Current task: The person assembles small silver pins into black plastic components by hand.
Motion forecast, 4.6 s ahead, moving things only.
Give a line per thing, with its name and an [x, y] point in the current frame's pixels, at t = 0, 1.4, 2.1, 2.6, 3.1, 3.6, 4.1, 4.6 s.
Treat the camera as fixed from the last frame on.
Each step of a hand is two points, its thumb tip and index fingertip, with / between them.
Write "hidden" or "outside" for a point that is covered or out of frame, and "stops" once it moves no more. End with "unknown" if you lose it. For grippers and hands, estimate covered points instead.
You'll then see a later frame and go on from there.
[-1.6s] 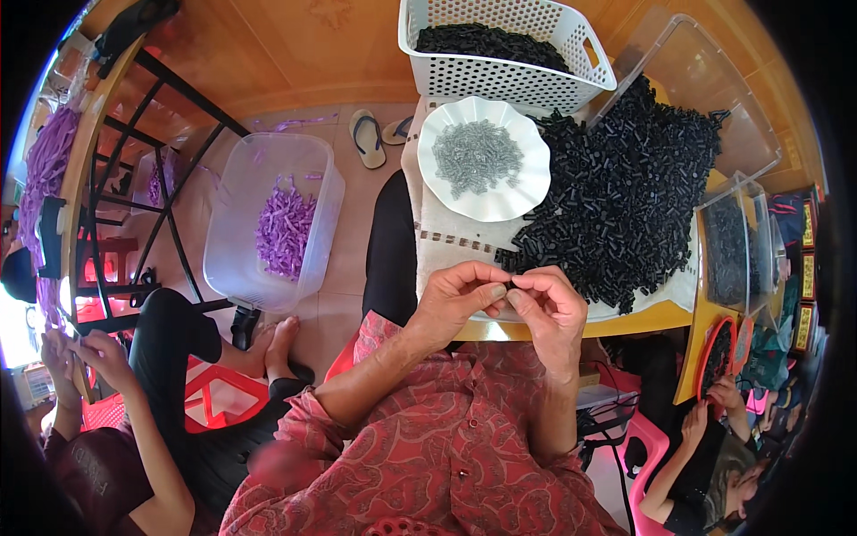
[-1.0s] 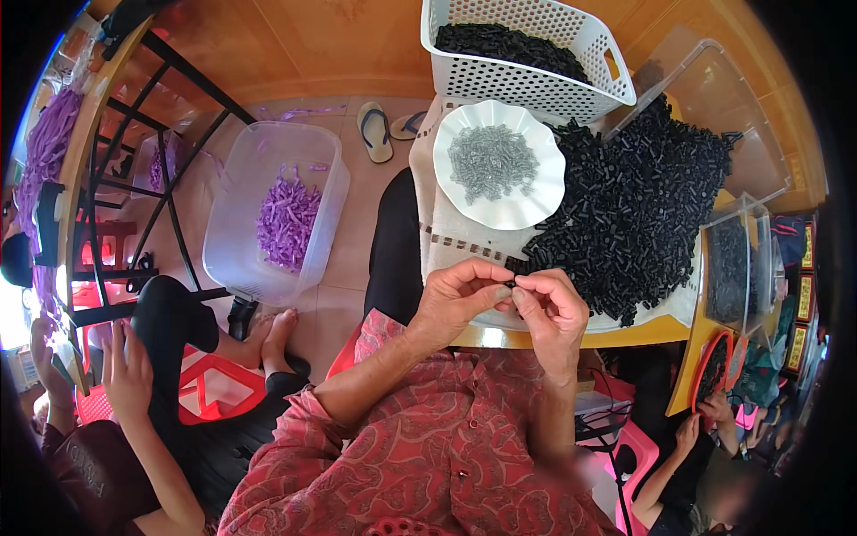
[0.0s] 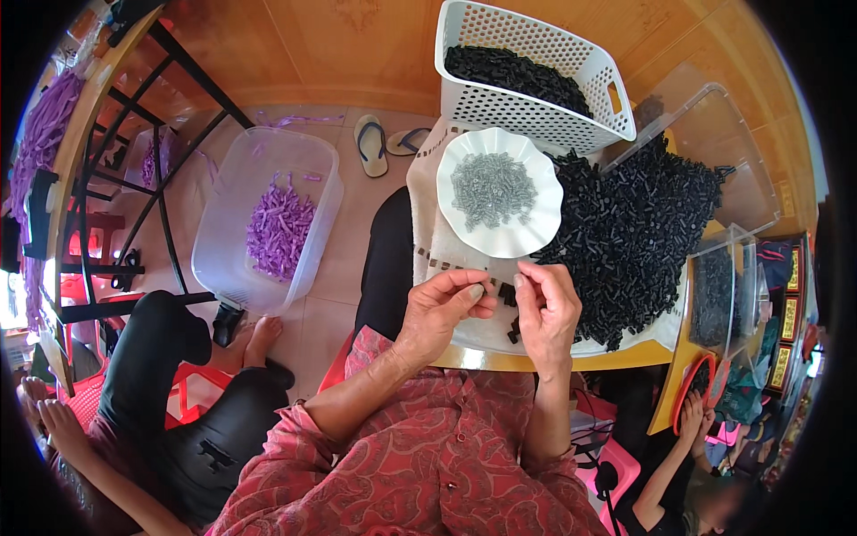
small black plastic component: [485, 287] hidden [484, 283] [482, 280] [480, 277] [477, 276] [477, 276] [460, 266]
right hand: [523, 280]/[524, 270] [539, 225]/[540, 224] [541, 221]/[545, 220] [516, 274]/[513, 281] [497, 284]/[500, 287] [491, 284]/[496, 287] [488, 282]/[490, 286] [496, 282]/[492, 275]

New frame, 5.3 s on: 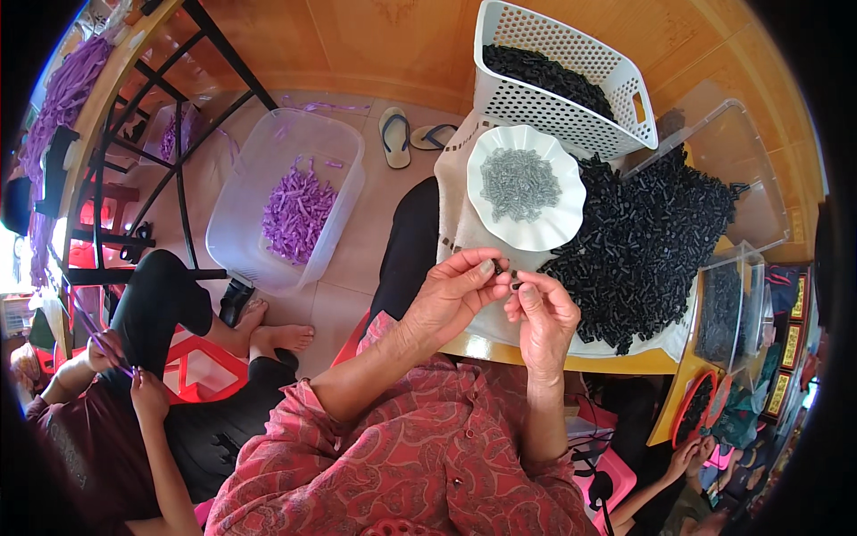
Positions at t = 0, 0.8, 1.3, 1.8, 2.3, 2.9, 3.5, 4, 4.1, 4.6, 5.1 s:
small black plastic component: [497, 267] [500, 270] [502, 272] [499, 269] [460, 232] [500, 269] [499, 271] stops
small black plastic component: [516, 285] [513, 284] [510, 281] [508, 279] [537, 269] [511, 278] stops
left hand: [485, 266]/[497, 252] [487, 270]/[500, 255] [490, 272]/[501, 259] [486, 267]/[499, 254] [451, 236]/[464, 221] [485, 270]/[498, 253] unknown
right hand: [525, 287]/[521, 274] [515, 294]/[516, 279] [513, 289]/[514, 275] [516, 289]/[517, 276] [536, 282]/[540, 268] [515, 290]/[518, 279] [509, 290]/[514, 283] stops

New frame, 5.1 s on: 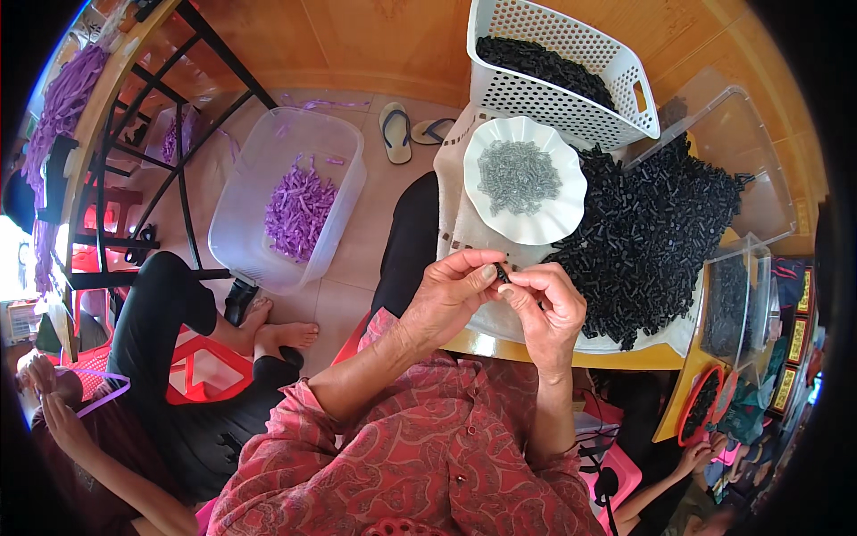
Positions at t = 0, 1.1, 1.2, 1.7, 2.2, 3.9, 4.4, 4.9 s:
left hand: [486, 269]/[500, 255] [489, 268]/[498, 235] [489, 269]/[499, 238] [502, 293]/[509, 248] [502, 299]/[507, 256] [558, 53]/[546, 47] [498, 248]/[505, 238] [499, 289]/[505, 279]
right hand: [506, 287]/[516, 277] [494, 288]/[505, 254] [492, 289]/[504, 257] [501, 284]/[513, 260] [500, 289]/[515, 270] [487, 322]/[488, 317] [553, 336]/[558, 334] [560, 339]/[575, 329]

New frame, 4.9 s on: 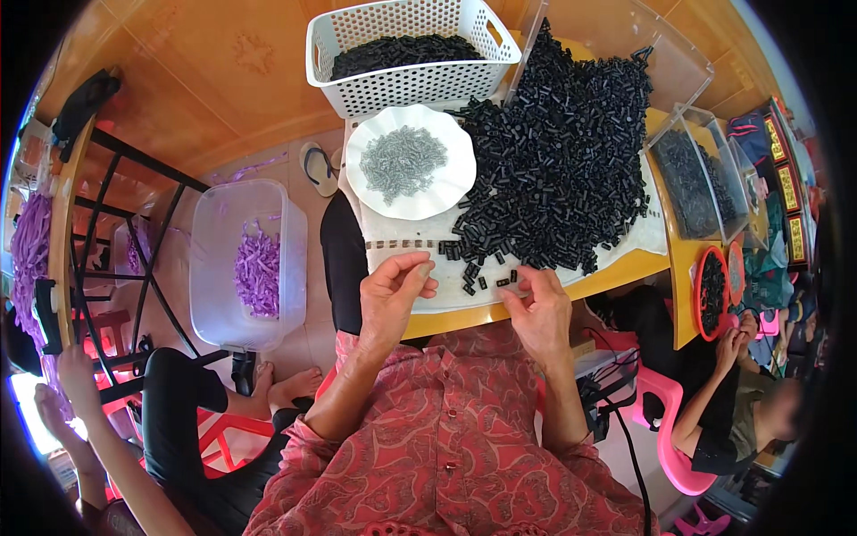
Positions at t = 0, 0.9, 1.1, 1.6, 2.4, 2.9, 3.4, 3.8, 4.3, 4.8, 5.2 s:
small black plastic component: [514, 276] [492, 259] [485, 265] [454, 285] [450, 282] [448, 283] [452, 290] [446, 288] [441, 286] [440, 286] [444, 292]
left hand: [423, 269]/[428, 258] [438, 282]/[438, 271] [437, 281]/[439, 271] [449, 291]/[456, 276] [440, 284]/[456, 273] [443, 288]/[452, 270] [444, 293]/[451, 281] [439, 293]/[447, 282] [431, 287]/[443, 276] [433, 290]/[442, 274] [440, 297]/[450, 282]
right hand: [512, 291]/[522, 276] [497, 265]/[498, 254] [489, 273]/[490, 261] [467, 294]/[465, 282] [460, 295]/[460, 287] [462, 293]/[460, 283] [460, 299]/[461, 285] [458, 297]/[458, 288] [527, 250]/[527, 241] [523, 245]/[527, 236] [513, 236]/[519, 228]

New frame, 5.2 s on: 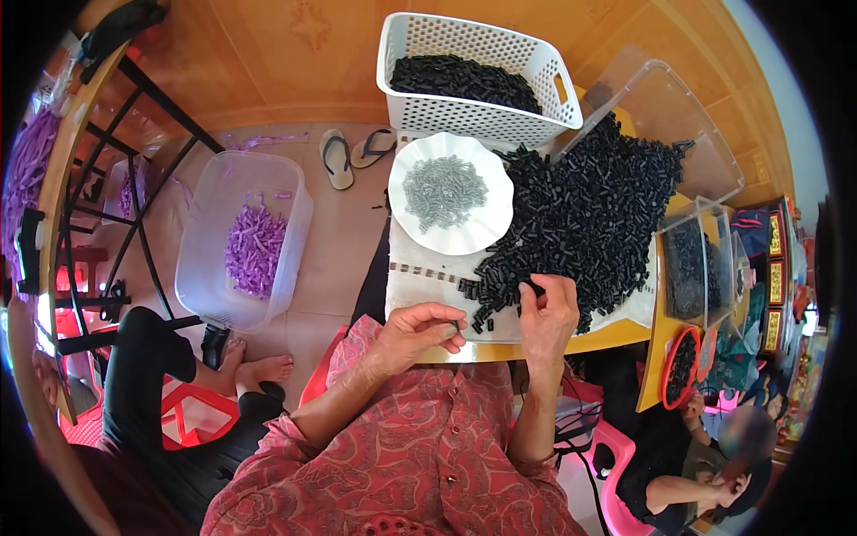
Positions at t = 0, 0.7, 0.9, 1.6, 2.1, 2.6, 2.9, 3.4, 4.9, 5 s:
small black plastic component: [455, 326] [459, 325] [460, 323] [462, 323] [441, 282] [441, 289] [446, 295] [437, 298] stops
left hand: [450, 329]/[462, 317] [451, 328]/[465, 317] [452, 327]/[468, 316] [456, 329]/[469, 320] [433, 288]/[440, 267] [432, 295]/[441, 274] [437, 300]/[446, 281] [427, 300]/[439, 285] stops
right hand: [529, 288]/[536, 282] [480, 225]/[474, 217] [477, 223]/[473, 217] [498, 227]/[499, 225] [473, 290]/[474, 289] [457, 299]/[459, 299] [458, 303]/[463, 304] [458, 322]/[465, 320] [512, 307]/[521, 297] [506, 302]/[515, 292]

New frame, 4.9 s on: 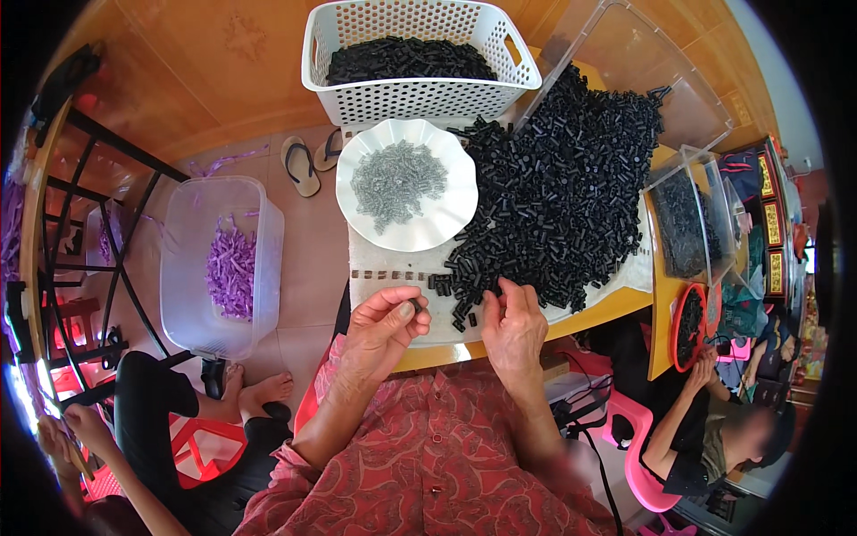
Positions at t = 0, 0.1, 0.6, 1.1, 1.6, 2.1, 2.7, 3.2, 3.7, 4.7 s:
small black plastic component: hidden hidden hidden hidden hidden hidden [510, 309] [507, 305] [472, 301] [446, 314]
right hand: [495, 295]/[503, 282] [488, 290]/[496, 278] [477, 287]/[471, 268] [484, 329]/[484, 319] [476, 325]/[475, 319] [512, 292]/[512, 281] [506, 308]/[512, 303] [504, 304]/[506, 295] [480, 310]/[477, 293] [454, 322]/[454, 310]

